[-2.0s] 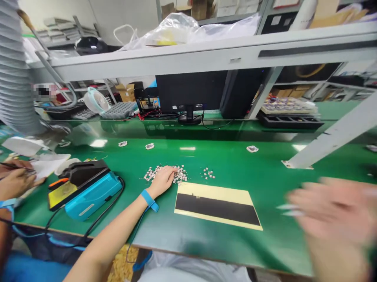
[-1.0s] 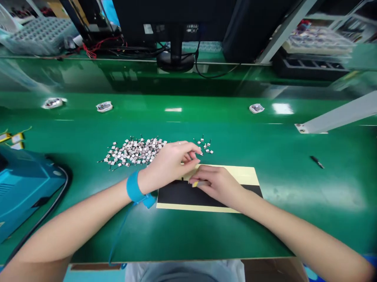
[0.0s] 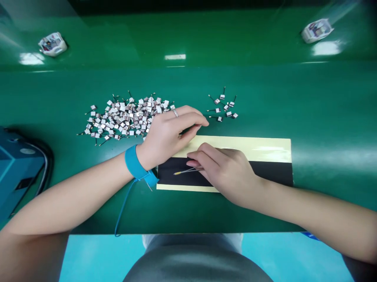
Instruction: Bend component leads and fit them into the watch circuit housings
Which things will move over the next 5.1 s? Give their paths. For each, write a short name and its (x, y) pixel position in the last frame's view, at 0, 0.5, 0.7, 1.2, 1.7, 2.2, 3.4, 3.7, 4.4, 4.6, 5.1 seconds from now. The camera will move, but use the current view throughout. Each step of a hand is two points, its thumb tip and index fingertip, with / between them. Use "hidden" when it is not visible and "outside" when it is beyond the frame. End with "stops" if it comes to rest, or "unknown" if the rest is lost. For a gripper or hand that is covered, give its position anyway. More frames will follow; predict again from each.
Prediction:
metal tweezers with yellow end: (188, 171) (223, 150) (250, 110) (237, 114) (238, 119) (232, 120) (225, 118) (225, 118) (236, 125) (240, 130) (227, 129)
small white component with leads: (197, 129) (197, 127) (197, 126) (204, 132) (203, 130) (202, 132) (201, 134) (202, 135) (204, 138) (205, 139) (284, 98)
left hand: (197, 125)/(207, 128) (196, 126)/(208, 110) (198, 127)/(216, 89) (202, 134)/(220, 79) (200, 131)/(215, 108) (199, 133)/(216, 107) (197, 135)/(218, 122) (199, 136)/(219, 125) (203, 142)/(203, 142) (205, 144)/(214, 135) (177, 127)/(179, 123)
right hand: (192, 159)/(194, 160) (206, 154)/(207, 154) (212, 133)/(217, 132) (206, 136)/(212, 137) (207, 131)/(211, 133) (202, 133)/(206, 134) (198, 139)/(204, 137) (198, 139)/(207, 135) (203, 141)/(210, 131) (207, 139)/(214, 133) (217, 139)/(218, 138)

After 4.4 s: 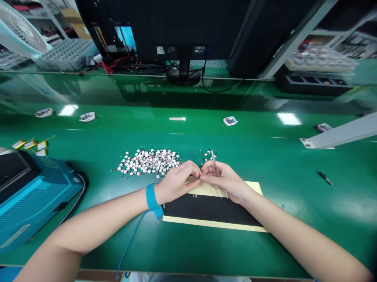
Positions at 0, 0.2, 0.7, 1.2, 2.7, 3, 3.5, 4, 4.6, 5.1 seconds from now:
metal tweezers with yellow end: (217, 170) (219, 173) (214, 172) (186, 200) (217, 175) (212, 187) (220, 173) (221, 170) (218, 173) (221, 169)
small white component with leads: (200, 177) (200, 177) (241, 157) stops
small white component with leads: hidden hidden hidden (194, 172) (200, 175) (200, 176) (199, 174) (199, 174) (196, 175) (197, 179)
left hand: (199, 179)/(199, 179) (201, 180)/(205, 175) (183, 169)/(184, 166) (197, 173)/(198, 174) (201, 179)/(205, 171) (203, 180)/(204, 173) (198, 176)/(202, 174) (198, 175)/(205, 173) (195, 178)/(201, 173) (197, 181)/(200, 179)
right hand: (199, 178)/(203, 172) (201, 177)/(206, 174) (208, 178)/(209, 178) (190, 200)/(187, 190) (206, 175)/(206, 166) (210, 180)/(203, 174) (203, 178)/(205, 178) (204, 174)/(203, 176) (199, 178)/(199, 180) (200, 181)/(206, 183)

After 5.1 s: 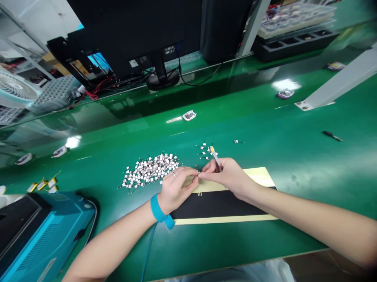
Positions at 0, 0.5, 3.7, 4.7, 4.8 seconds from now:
small white component with leads: (197, 175) (197, 173) (227, 152) stops
left hand: (196, 177)/(198, 175) (197, 177)/(196, 173) (194, 175)/(203, 174) (196, 175)/(196, 163) (197, 175)/(197, 164)
right hand: (198, 177)/(207, 177) (200, 172)/(200, 173) (205, 191)/(204, 196) (197, 174)/(200, 176) (198, 176)/(201, 177)

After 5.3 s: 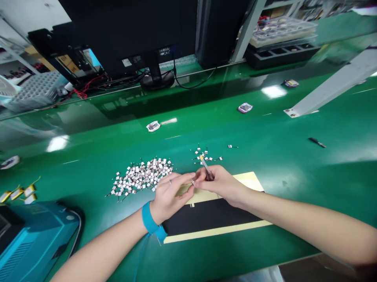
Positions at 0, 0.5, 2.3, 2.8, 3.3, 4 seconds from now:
metal tweezers with yellow end: (207, 168) (209, 165) hidden hidden (215, 184) (235, 171)
white watch circuit housing: (153, 126) (153, 126) hidden hidden (188, 170) (187, 169)
left hand: (193, 186)/(195, 176) (192, 185)/(189, 171) unknown
right hand: (194, 186)/(201, 185) (194, 177)/(195, 175) unknown

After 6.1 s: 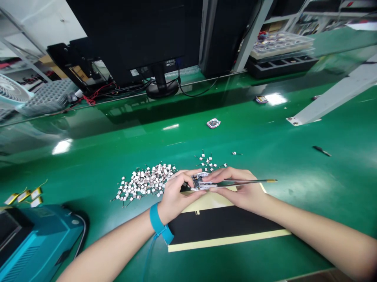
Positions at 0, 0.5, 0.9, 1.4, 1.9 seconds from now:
metal tweezers with yellow end: (243, 182) (239, 178) (237, 179) (237, 179) (238, 172)
right hand: (210, 189)/(212, 184) (211, 188)/(215, 182) (210, 190)/(214, 183) (208, 188)/(211, 183) (215, 183)/(218, 177)

